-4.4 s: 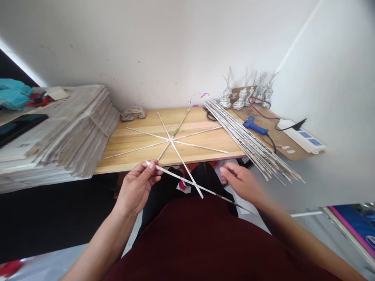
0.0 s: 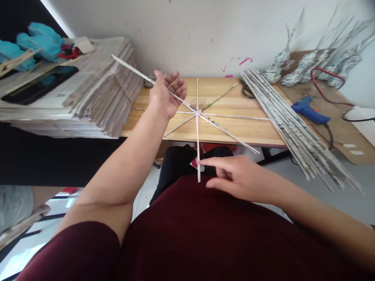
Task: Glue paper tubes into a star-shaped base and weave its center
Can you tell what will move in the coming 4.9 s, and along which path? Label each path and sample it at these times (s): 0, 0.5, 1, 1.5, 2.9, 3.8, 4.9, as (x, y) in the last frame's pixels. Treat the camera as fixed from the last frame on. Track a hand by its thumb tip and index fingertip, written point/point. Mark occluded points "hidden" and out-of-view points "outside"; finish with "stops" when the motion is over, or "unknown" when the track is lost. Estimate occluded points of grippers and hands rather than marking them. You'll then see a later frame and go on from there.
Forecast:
long rolled paper tube: (186, 105) (191, 122) (195, 123) (191, 116) (236, 134) (220, 139) (225, 136)
left hand: (155, 65)/(178, 73) (173, 92)/(189, 100) (173, 93)/(191, 98) (169, 87)/(189, 93) (264, 109)/(261, 117) (237, 117)/(237, 112) (255, 107)/(247, 108)
right hand: (208, 184)/(198, 165) (196, 177)/(204, 178) (271, 199)/(280, 213) (284, 221)/(294, 235) (290, 108)/(276, 109) (291, 104)/(273, 111) (287, 98)/(270, 104)

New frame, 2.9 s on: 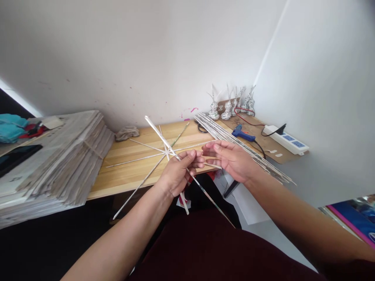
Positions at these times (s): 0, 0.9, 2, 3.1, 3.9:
long rolled paper tube: (189, 171) (182, 177) (182, 174) (176, 177) (172, 177)
left hand: (199, 150)/(201, 154) (188, 157)/(188, 152) (193, 150)/(192, 149) (189, 149)/(185, 151) (179, 149)/(179, 146)
right hand: (213, 146)/(208, 147) (212, 144)/(208, 148) (208, 142)/(204, 145) (207, 144)/(204, 144) (194, 149)/(194, 152)

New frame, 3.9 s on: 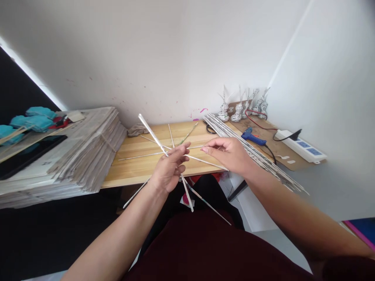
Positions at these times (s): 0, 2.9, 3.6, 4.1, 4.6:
long rolled paper tube: (180, 173) (204, 168) (197, 163) (202, 170) (188, 207)
left hand: (189, 147)/(189, 144) (120, 204)/(117, 196) (207, 176)/(204, 179) unknown
right hand: (203, 148)/(203, 150) (220, 181)/(216, 182) (211, 176)/(209, 179) (215, 194)/(217, 197) (212, 235)/(217, 239)

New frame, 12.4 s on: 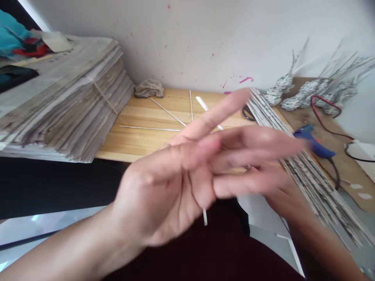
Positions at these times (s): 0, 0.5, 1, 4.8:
left hand: (197, 129)/(215, 111) (202, 148)/(207, 130) (209, 158)/(206, 150) unknown

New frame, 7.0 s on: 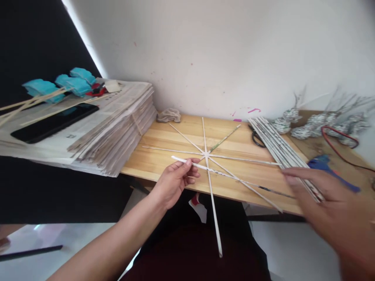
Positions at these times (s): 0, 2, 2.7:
long rolled paper tube: (233, 178) (294, 176) (246, 177)
left hand: (193, 161)/(198, 162) (214, 213)/(224, 217) (219, 212)/(231, 207)

